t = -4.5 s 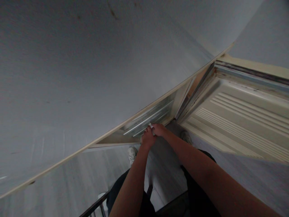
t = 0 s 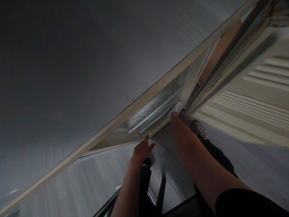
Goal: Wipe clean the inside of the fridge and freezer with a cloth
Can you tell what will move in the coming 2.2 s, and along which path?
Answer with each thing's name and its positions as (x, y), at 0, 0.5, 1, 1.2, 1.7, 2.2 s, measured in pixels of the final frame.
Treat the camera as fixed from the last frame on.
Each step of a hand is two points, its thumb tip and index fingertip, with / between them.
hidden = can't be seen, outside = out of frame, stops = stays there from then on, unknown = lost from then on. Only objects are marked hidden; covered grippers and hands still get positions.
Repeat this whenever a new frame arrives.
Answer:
white cleaning cloth: hidden hidden (177, 177) (274, 176) outside outside
freezer door with ribbed cream lining: (248, 96) (248, 96) (248, 96) (248, 96) outside outside
left hand: (154, 144)/(148, 136) (153, 139)/(148, 131) (164, 175)/(156, 155) (149, 206)/(143, 188) (131, 208)/(128, 196) (144, 203)/(143, 197)

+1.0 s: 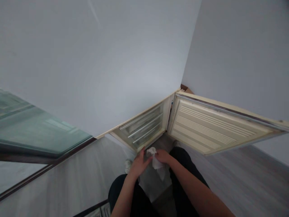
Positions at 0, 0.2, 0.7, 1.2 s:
white cleaning cloth: (156, 161) (189, 143) (231, 114) (231, 111)
left hand: (149, 157)/(145, 150) (137, 180)/(134, 173) (126, 180)/(123, 177) (136, 172)/(134, 174)
right hand: (158, 152)/(158, 155) (202, 145)/(198, 145) (246, 110)/(244, 111) (243, 105)/(241, 108)

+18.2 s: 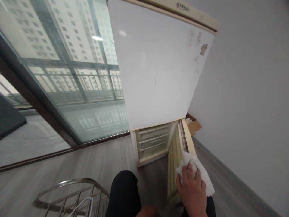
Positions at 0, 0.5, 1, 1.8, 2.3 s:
white cleaning cloth: (195, 170) (190, 170) (170, 164) (195, 193) (195, 192)
freezer door with ribbed cream lining: (179, 156) (177, 156) (174, 154) (162, 158) (163, 158)
right hand: (182, 175)/(185, 168) (176, 173)/(180, 167) (164, 178)/(162, 169) (198, 195)/(197, 193) (198, 194)/(197, 191)

